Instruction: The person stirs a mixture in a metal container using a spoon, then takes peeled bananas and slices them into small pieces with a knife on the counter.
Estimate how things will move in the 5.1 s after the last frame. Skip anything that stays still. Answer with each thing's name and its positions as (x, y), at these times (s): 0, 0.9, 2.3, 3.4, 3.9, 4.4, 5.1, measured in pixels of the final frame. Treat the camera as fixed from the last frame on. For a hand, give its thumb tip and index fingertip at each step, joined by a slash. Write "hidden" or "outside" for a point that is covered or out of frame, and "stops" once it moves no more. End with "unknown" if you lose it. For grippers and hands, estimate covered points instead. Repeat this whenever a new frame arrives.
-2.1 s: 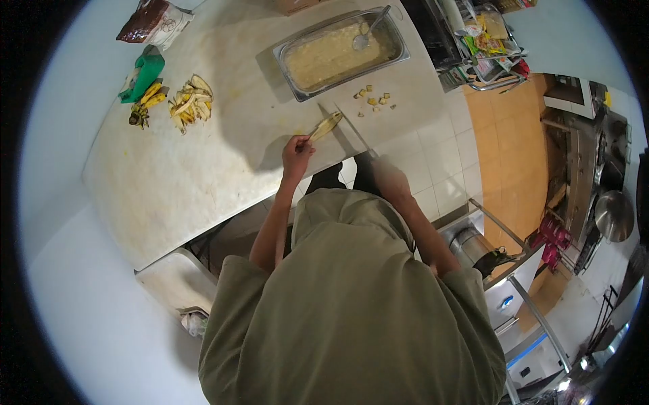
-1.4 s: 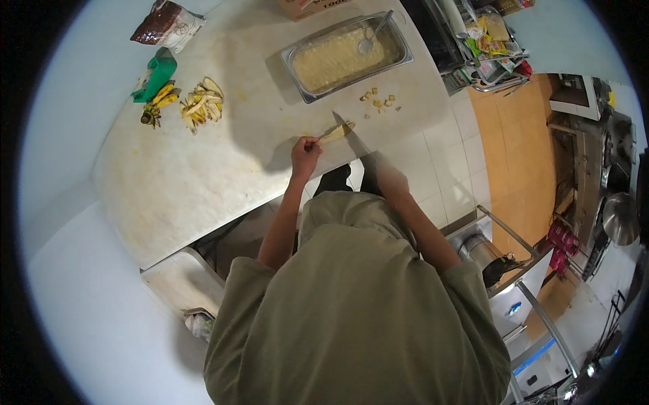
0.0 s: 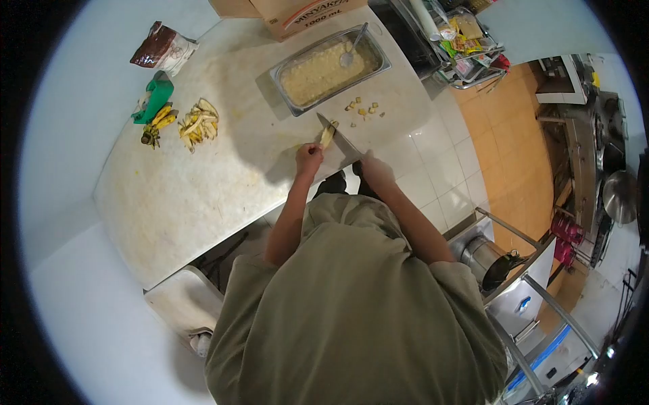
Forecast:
kitchen knife: (345, 142) (368, 138) (340, 140) (343, 145) (340, 143) (350, 147) (338, 153)
right hand: (363, 162)/(369, 160) (374, 162)/(382, 162) (357, 163)/(365, 161) (363, 166)/(369, 163) (356, 164)/(363, 160) (366, 173)/(376, 170) (362, 176)/(366, 174)

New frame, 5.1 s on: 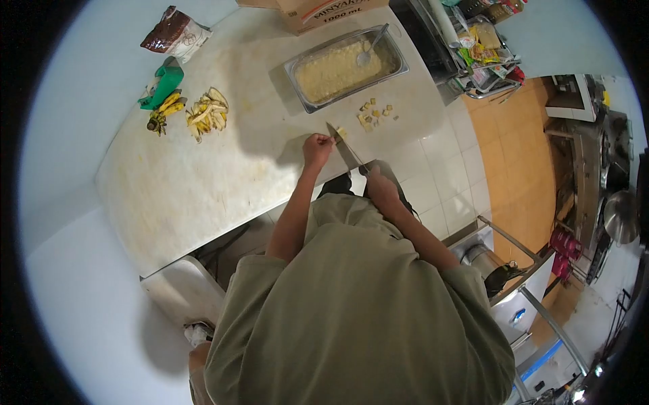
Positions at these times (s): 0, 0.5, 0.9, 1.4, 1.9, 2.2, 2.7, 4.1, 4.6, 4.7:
kitchen knife: (349, 153) (354, 152) (364, 141) (348, 150) stops
right hand: (372, 178)/(376, 177) (372, 176)/(379, 175) (376, 165)/(385, 166) (365, 175)/(376, 173) (370, 179)/(378, 179) (366, 176)/(373, 176) (363, 170)/(372, 170) (368, 171)/(376, 167) (371, 174)/(378, 173) (366, 174)/(373, 172)

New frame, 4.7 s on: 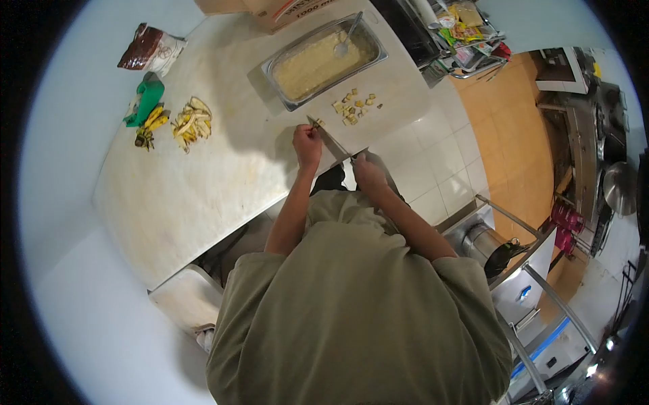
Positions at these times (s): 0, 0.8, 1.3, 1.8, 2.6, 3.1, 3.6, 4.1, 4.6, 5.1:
kitchen knife: (336, 146) (385, 134) (392, 162) (403, 175) (403, 178) (404, 178) (415, 183) (376, 153) (342, 153) (335, 148)
banana peel strip: hidden hidden hidden hidden hidden hidden (194, 113) (315, 137) (306, 146) (306, 146)
left hand: (315, 129)/(311, 128) (286, 132)/(288, 129) (203, 116)/(199, 119) (204, 117)/(197, 119) (204, 114)/(202, 115) (197, 119)/(193, 119) (209, 105)/(210, 109) (311, 147)/(309, 148) (303, 158)/(298, 155) (302, 156)/(297, 154)
right hand: (355, 166)/(361, 163) (400, 158)/(408, 158) (406, 191)/(414, 193) (410, 201)/(416, 205) (409, 207)/(417, 210) (415, 205)/(422, 206) (421, 209)/(426, 211) (394, 177)/(400, 173) (366, 165)/(371, 157) (359, 163)/(363, 153)

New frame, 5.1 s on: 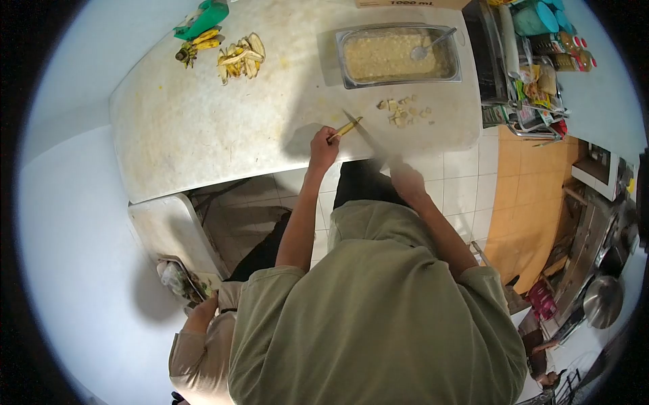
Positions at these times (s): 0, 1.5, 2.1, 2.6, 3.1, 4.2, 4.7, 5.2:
kitchen knife: (373, 143) (396, 132) (363, 139) (360, 146) (350, 143) (415, 166) (385, 143) (382, 132)
banana peel strip: (346, 129) (338, 121) (339, 128) (332, 132) (333, 131) (350, 122) (329, 129) (329, 124)
left hand: (337, 136)/(334, 132) (335, 133)/(332, 131) (337, 133)/(333, 134) (326, 139)/(323, 143) (325, 141)/(323, 144) (354, 123)/(345, 119) (344, 132)/(328, 131) (348, 130)/(326, 128)
right hand: (390, 167)/(397, 160) (407, 158)/(417, 156) (386, 162)/(396, 160) (383, 163)/(392, 157) (374, 160)/(381, 157) (423, 192)/(431, 194) (407, 160)/(416, 156) (407, 146)/(415, 139)

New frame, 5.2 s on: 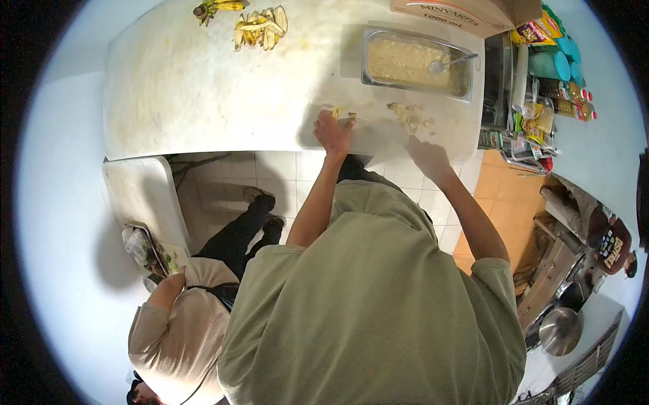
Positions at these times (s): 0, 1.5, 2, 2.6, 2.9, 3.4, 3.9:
kitchen knife: (386, 132) (420, 161) (378, 153) (401, 154) (395, 155) (371, 146) (360, 134)
banana peel strip: (336, 113) (350, 106) (314, 114) (332, 127) (359, 112) (352, 124) (353, 123)
left hand: (353, 123)/(332, 116) (363, 115)/(352, 110) (331, 115)/(318, 115) (348, 130)/(335, 128) (363, 114)/(358, 114) (351, 125)/(342, 125) (350, 125)/(342, 124)
right hand: (408, 150)/(416, 145) (421, 182)/(427, 190) (390, 180)/(398, 181) (403, 183)/(411, 187) (404, 184)/(411, 189) (383, 177)/(391, 178) (373, 163)/(380, 162)

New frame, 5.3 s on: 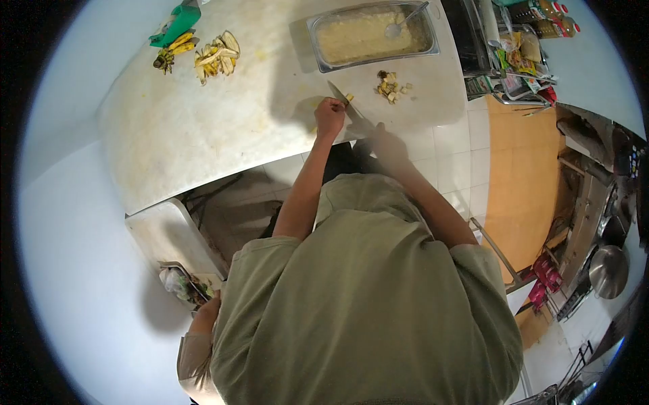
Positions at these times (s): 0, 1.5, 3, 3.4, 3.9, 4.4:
kitchen knife: (355, 113) (358, 118) (367, 120) (367, 120) (362, 113) (363, 119)
right hand: (375, 137)/(383, 135) (370, 148)/(379, 148) (378, 149)/(389, 149) (380, 148)/(390, 150) (376, 140)/(383, 142) (378, 147)/(386, 147)

